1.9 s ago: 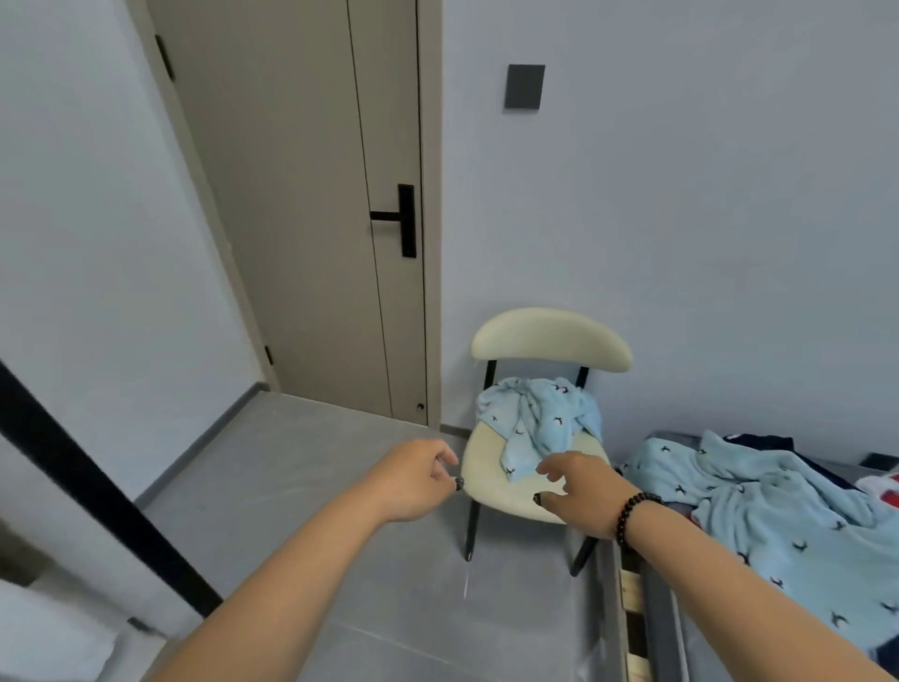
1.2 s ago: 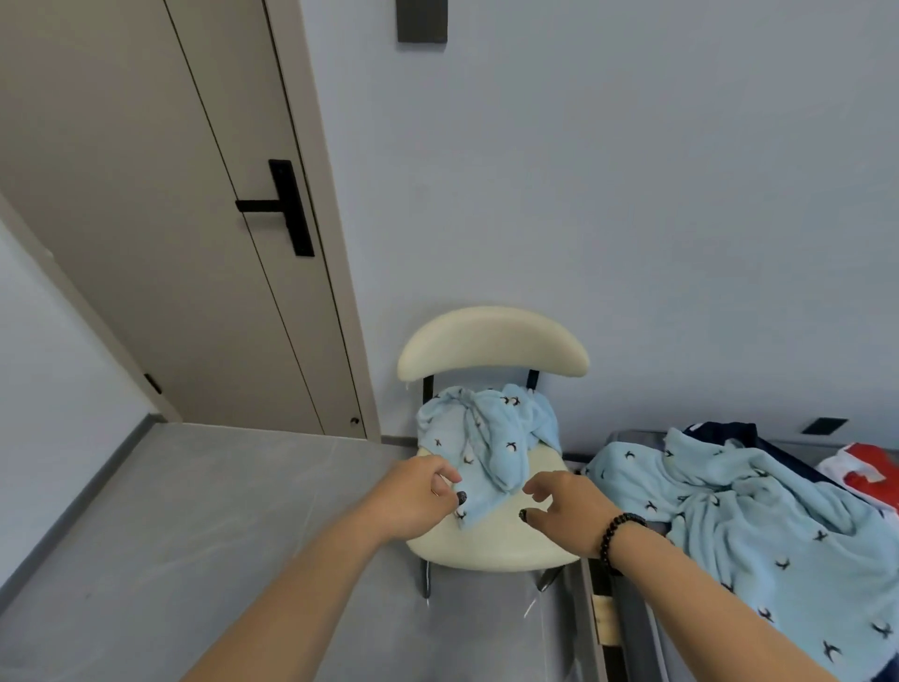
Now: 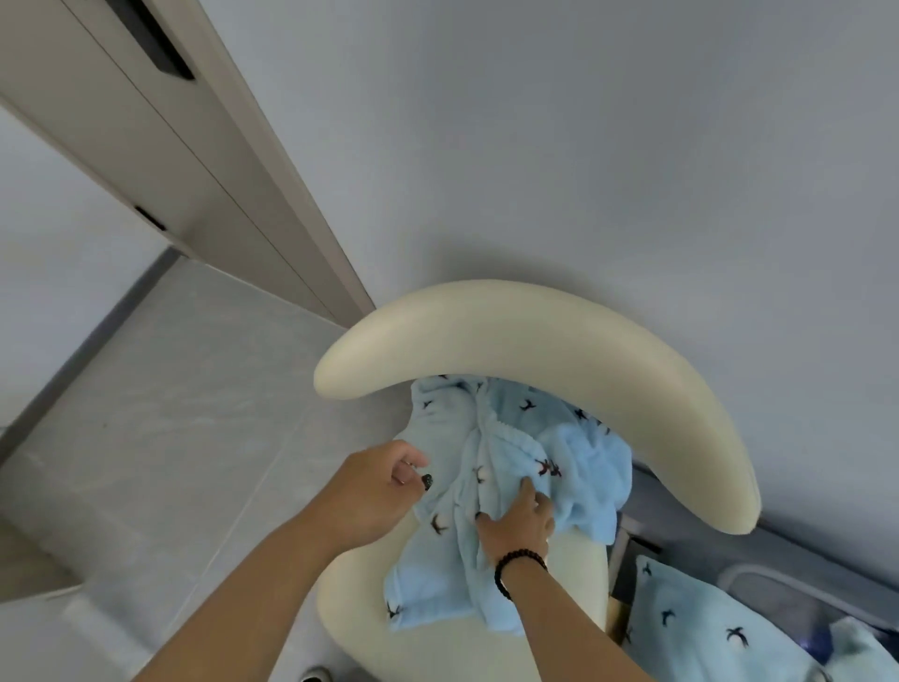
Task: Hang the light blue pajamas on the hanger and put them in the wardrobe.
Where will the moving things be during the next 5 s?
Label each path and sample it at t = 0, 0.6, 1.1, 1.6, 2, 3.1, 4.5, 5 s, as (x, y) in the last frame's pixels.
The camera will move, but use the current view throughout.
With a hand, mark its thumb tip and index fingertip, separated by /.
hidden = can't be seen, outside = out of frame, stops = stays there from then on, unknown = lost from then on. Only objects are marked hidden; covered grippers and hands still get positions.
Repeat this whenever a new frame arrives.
light blue pajama top: (503, 485) (501, 513) outside hidden hidden hidden hidden hidden
left hand: (416, 479)/(430, 463) (418, 512)/(434, 489) outside/(177, 681) unknown
right hand: (481, 513)/(527, 479) (545, 512)/(539, 457) outside/(274, 672) unknown

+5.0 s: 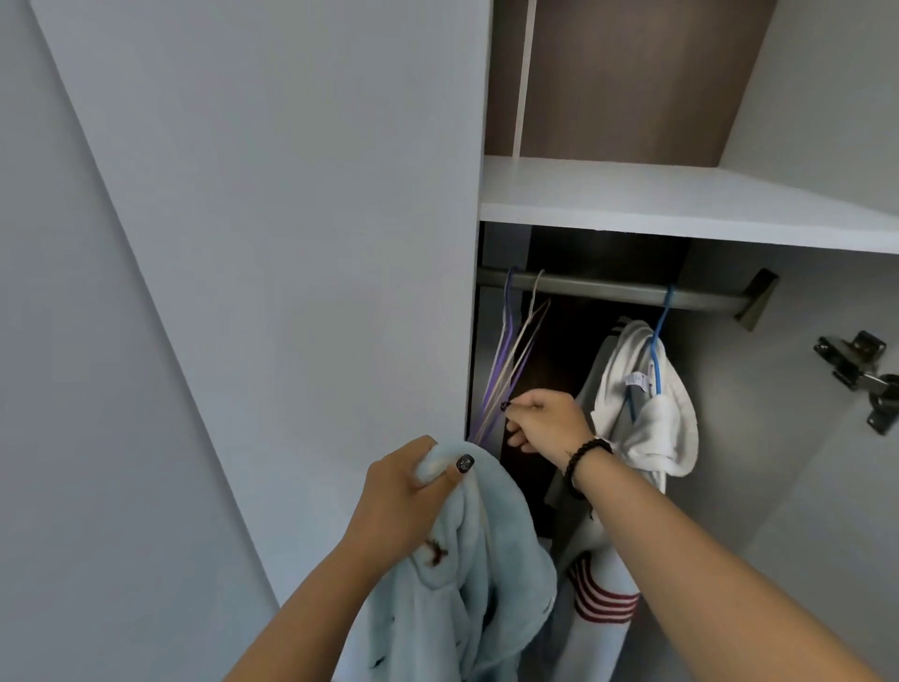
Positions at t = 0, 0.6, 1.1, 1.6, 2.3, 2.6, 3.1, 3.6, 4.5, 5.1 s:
light blue pajama top: (464, 577) (434, 490) (439, 491) (480, 520) (474, 556) (470, 613) outside outside outside (395, 631)
peach clothes hanger: (517, 354) (526, 333) (525, 338) (528, 358) (588, 377) (591, 385) (568, 398) (572, 413) (546, 418) (556, 398)
white wardrobe door: (302, 295) (302, 295) (302, 295) (321, 260) (310, 282) (298, 318) (274, 365) (186, 398) outside (54, 372)
left hand: (461, 457)/(425, 482) (450, 423)/(440, 433) (454, 424)/(447, 433) (501, 467)/(490, 459) (458, 472)/(457, 469) (451, 517)/(445, 499) (388, 616)/(387, 598) outside outside (419, 545)/(439, 458)
right hand: (508, 408)/(504, 419) (493, 387)/(479, 379) (481, 371)/(474, 361) (511, 378)/(504, 370) (609, 386)/(594, 360) (606, 398)/(595, 380) (554, 413)/(543, 401) (530, 421)/(520, 404) (482, 427)/(476, 416) (466, 401)/(462, 393)

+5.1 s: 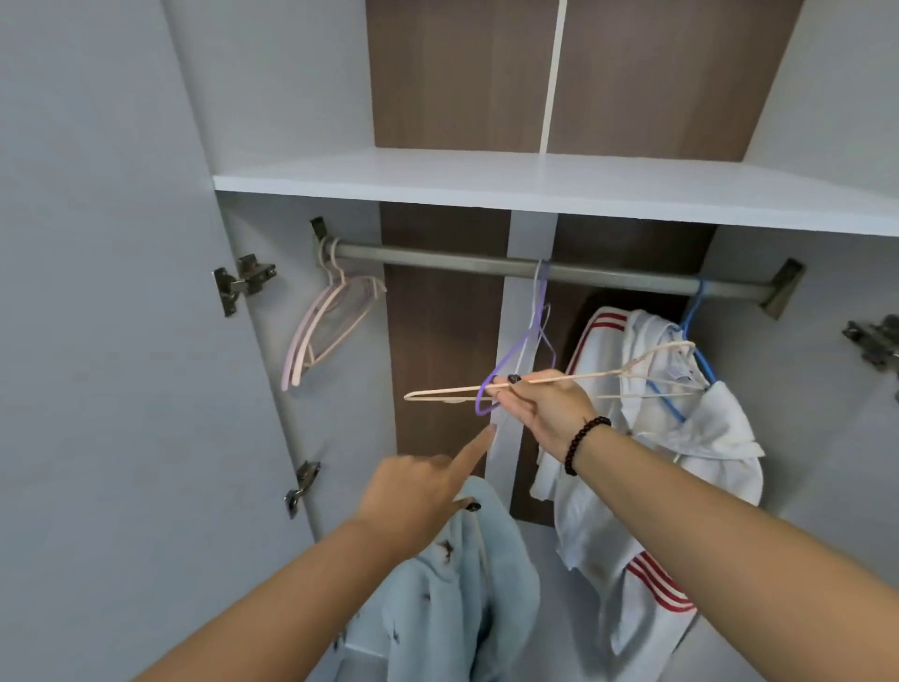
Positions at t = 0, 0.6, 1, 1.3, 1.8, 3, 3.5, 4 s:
light blue pajama top: (452, 591) (468, 534) (414, 534) (391, 544) (380, 636) outside outside outside
peach clothes hanger: (590, 384) (595, 361) (619, 357) (578, 440) (535, 555) outside outside outside
purple clothes hanger: (517, 354) (513, 352) (492, 347) (516, 358) stops
left hand: (470, 515)/(488, 435) (440, 478)/(441, 418) (424, 431)/(429, 369) (409, 433)/(384, 426) (388, 495)/(378, 483) (331, 578)/(311, 582) (605, 680)/outside outside
right hand: (510, 383)/(505, 377) (516, 361)/(516, 355) (559, 352)/(561, 334) (545, 454)/(535, 435) (652, 613)/(594, 613) outside outside outside

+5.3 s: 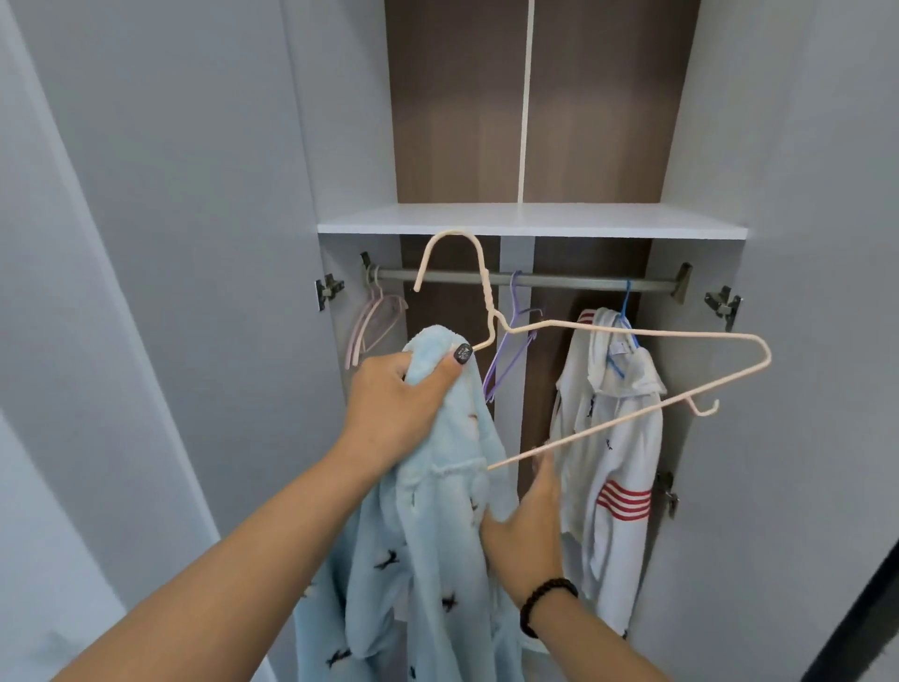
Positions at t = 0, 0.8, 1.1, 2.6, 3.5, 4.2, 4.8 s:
light blue pajama top: (421, 527) (438, 566) (459, 581) (430, 523) (598, 434) (566, 374) (549, 358)
peach clothes hanger: (513, 373) (401, 448) (428, 470) (456, 468) (612, 393) (587, 321) (572, 309)
purple clothes hanger: (510, 342) (510, 342) (510, 342) (510, 342) (510, 342) (510, 342) (476, 328)
thin white clothes hanger: (494, 346) (494, 346) (494, 346) (494, 346) (494, 346) (489, 330) (474, 315)
left hand: (460, 348)/(414, 393) (347, 402)/(292, 429) (376, 430)/(317, 456) (429, 444)/(394, 470) (557, 373)/(560, 374) (498, 339)/(499, 352) (476, 339)/(484, 340)
right hand: (468, 487)/(533, 437) (651, 509)/(647, 502) (662, 460)/(677, 474) (486, 472)/(488, 436) (613, 397)/(611, 391) (588, 321)/(587, 319) (570, 305)/(574, 304)

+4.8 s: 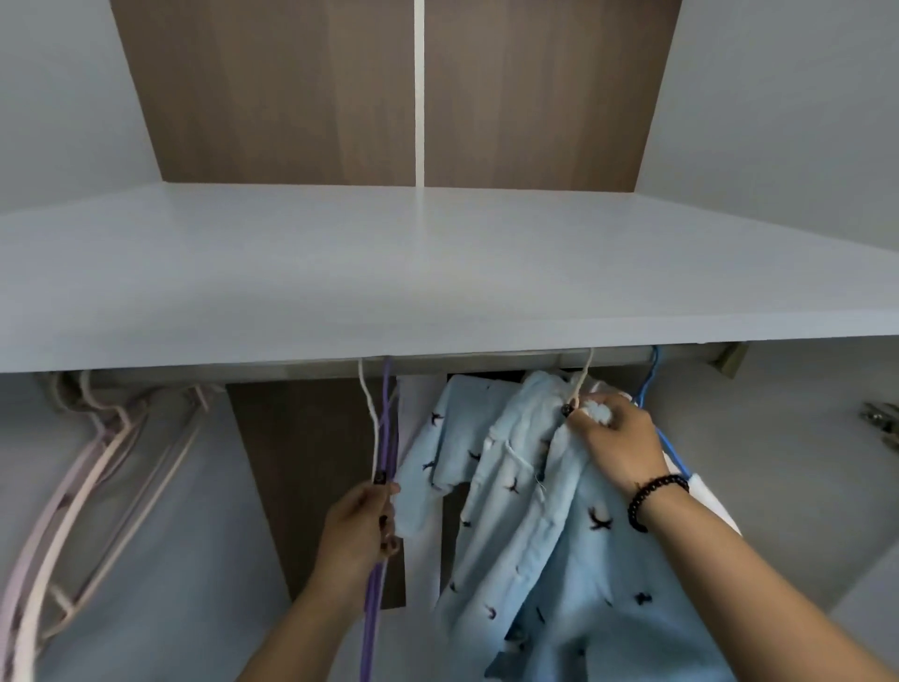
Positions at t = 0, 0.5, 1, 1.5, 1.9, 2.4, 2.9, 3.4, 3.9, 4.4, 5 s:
light blue pajama top: (548, 534) (581, 545) (586, 549) (567, 550) (576, 562) (573, 572) (565, 563) (558, 566) (565, 579) (562, 579) (577, 571)
peach clothes hanger: (573, 415) (594, 416) (589, 421) (584, 420) (579, 431) stops
purple clothes hanger: (384, 499) (429, 489) (433, 478) stops
thin white clothes hanger: (375, 471) (361, 441) (374, 470) stops
left hand: (381, 490)/(400, 495) (419, 506)/(399, 447) (516, 463)/(490, 428) (509, 482)/(479, 425) (540, 503)/(539, 474) (517, 499)/(516, 491) (508, 506)/(504, 509) (474, 495)/(493, 484) (471, 539)/(463, 563) (523, 575)/(534, 500) (520, 435)/(516, 451)
right hand: (569, 407)/(574, 403) (577, 403)/(578, 408) (575, 417)/(575, 413) (563, 479)/(565, 429) (568, 483)/(576, 443) (564, 519)/(572, 531) (547, 475)/(570, 492) (560, 506)/(553, 501) (560, 522)/(583, 524) (559, 494)/(558, 500) (575, 512)/(576, 481)

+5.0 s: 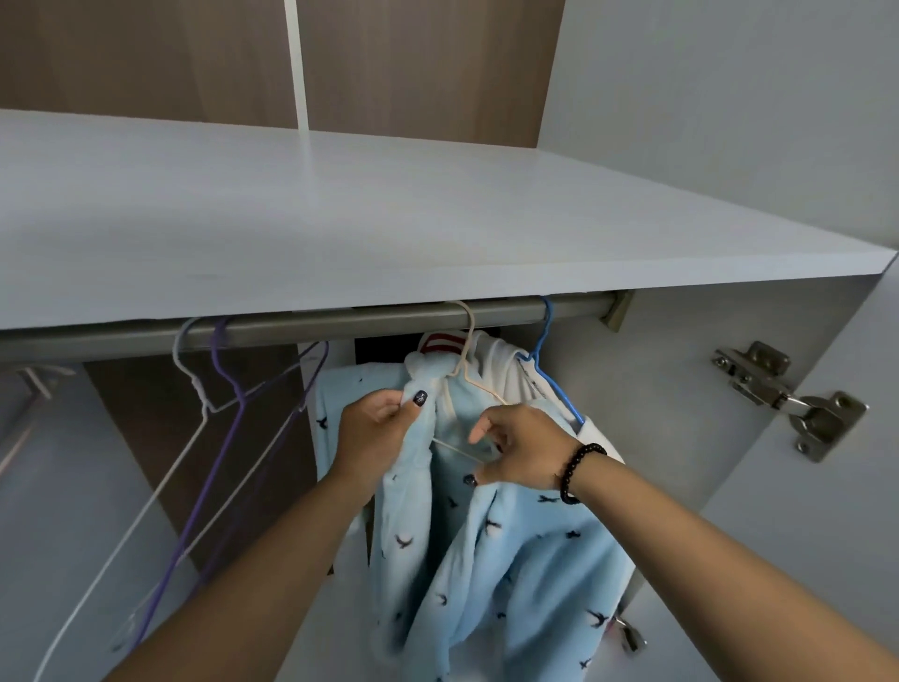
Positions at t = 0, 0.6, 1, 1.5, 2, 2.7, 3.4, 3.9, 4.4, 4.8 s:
light blue pajama top: (471, 527) (452, 525) (453, 525) (459, 516) (458, 520) (450, 526) (438, 522) (438, 523) (449, 515) (483, 518)
left hand: (418, 400)/(414, 416) (399, 512)/(395, 518) (416, 467)/(412, 468) (411, 478)/(408, 465) (414, 471)/(403, 459) (386, 478)/(396, 472) (376, 491)/(380, 480) (375, 488)/(363, 482) (422, 395)/(396, 347) (425, 386)/(423, 370)
right hand: (470, 471)/(471, 441) (458, 450)/(447, 441) (438, 444)/(447, 451) (422, 454)/(425, 465) (422, 452)/(415, 453) (445, 439)/(432, 438) (440, 460)/(426, 461) (496, 477)/(501, 424) (542, 479)/(553, 464) (582, 452)/(571, 425)

